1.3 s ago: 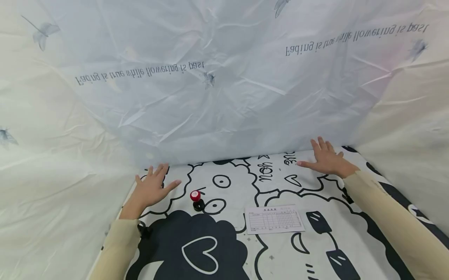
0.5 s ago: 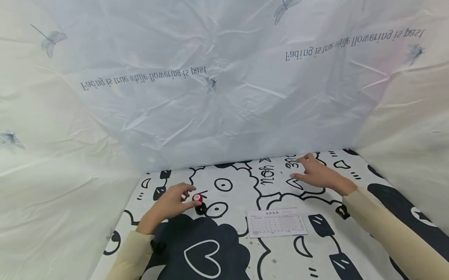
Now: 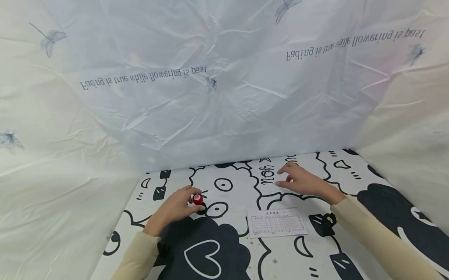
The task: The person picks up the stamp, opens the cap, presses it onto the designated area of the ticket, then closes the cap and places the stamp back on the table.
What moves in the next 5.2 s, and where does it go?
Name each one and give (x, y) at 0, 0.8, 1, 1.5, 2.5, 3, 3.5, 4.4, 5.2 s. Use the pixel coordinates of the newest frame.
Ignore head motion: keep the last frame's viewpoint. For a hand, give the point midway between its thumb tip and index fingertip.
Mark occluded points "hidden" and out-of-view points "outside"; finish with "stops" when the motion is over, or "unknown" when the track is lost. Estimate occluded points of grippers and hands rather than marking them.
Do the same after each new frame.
red and black stamp: (199, 203) (203, 201) (209, 200) (215, 201) (214, 203) (213, 203) (213, 205) (199, 200) (187, 202)
left hand: (203, 203) (205, 202) (208, 200) (213, 203) (212, 206) (211, 206) (212, 208) (197, 202) (183, 203)
right hand: (279, 180) (258, 194) (251, 197) (234, 197) (224, 198) (223, 199) (224, 202) (225, 201) (221, 217)

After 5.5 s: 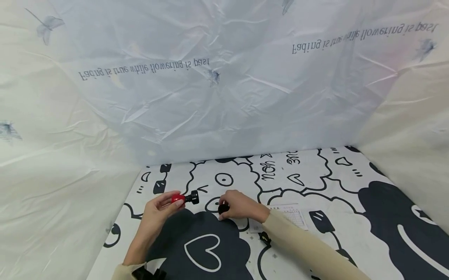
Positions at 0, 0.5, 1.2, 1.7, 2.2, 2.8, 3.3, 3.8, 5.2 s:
red and black stamp: (185, 198) (187, 198) (202, 198) (215, 197) (222, 195) (234, 195) (246, 200) (252, 203) (260, 209)
left hand: (181, 198) (183, 198) (201, 194) (214, 193) (221, 192) (236, 193) (249, 198) (258, 202) (268, 210)
right hand: (219, 215) (219, 217) (235, 206) (258, 206) (276, 214) (293, 222) (299, 236) stops

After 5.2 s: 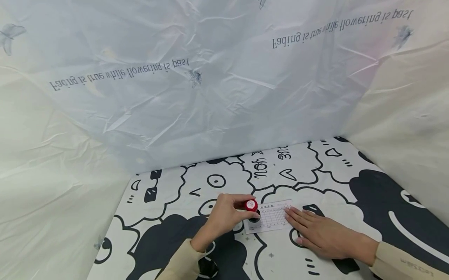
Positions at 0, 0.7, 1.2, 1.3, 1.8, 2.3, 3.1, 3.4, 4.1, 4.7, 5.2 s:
red and black stamp: (252, 209) (252, 217) (252, 217) (252, 216) (248, 211) (239, 213) (232, 219) (232, 218) (236, 220) stops
white paper ticket: (272, 217) (272, 217) (272, 217) (272, 217) (272, 217) (272, 217) (272, 215) (272, 216) (272, 216) (276, 219) (267, 189)
left hand: (260, 210) (260, 219) (260, 220) (260, 218) (256, 212) (247, 214) (239, 221) (239, 221) (243, 222) stops

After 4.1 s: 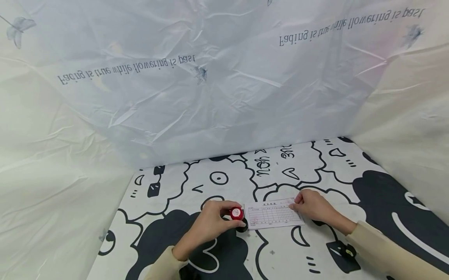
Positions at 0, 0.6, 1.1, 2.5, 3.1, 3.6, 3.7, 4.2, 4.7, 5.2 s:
red and black stamp: (239, 217) (240, 217) (241, 217) (242, 219) (242, 219) (245, 217) (245, 217) (247, 214) (250, 212) (250, 209)
white paper ticket: (274, 214) (278, 217) (270, 188) (265, 184) stops
left hand: (246, 219) (249, 219) (249, 219) (249, 221) (250, 220) (252, 218) (253, 218) (254, 214) (257, 211) (257, 209)
right hand: (297, 209) (297, 202) (291, 182) (283, 177) (286, 178) (289, 182) (291, 187) (293, 211) (292, 224) (293, 225)

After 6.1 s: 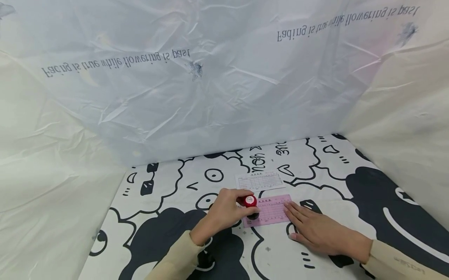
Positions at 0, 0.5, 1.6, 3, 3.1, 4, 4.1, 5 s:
red and black stamp: (251, 206) (251, 206) (251, 209) (239, 203) (236, 204) (228, 216) stops
left hand: (259, 205) (258, 206) (257, 212) (246, 205) (243, 205) (234, 217) stops
right hand: (287, 226) (287, 226) (288, 227) (289, 214) (290, 210) (294, 208) (293, 208) (293, 203)

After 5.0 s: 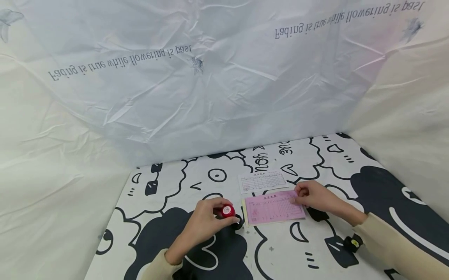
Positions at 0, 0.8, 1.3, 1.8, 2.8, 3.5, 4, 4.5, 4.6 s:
red and black stamp: (230, 215) (230, 215) (231, 215) (232, 216) (233, 217) (238, 213) (240, 213) (244, 213) (245, 213)
pink paper ticket: (275, 207) (268, 184) (267, 180) (263, 180) stops
left hand: (237, 216) (238, 216) (238, 216) (238, 217) (240, 219) (245, 214) (248, 214) (252, 214) (252, 213)
right hand: (296, 202) (288, 177) (286, 172) (283, 174) (286, 174) (287, 187) (292, 211) (295, 232) (293, 232)

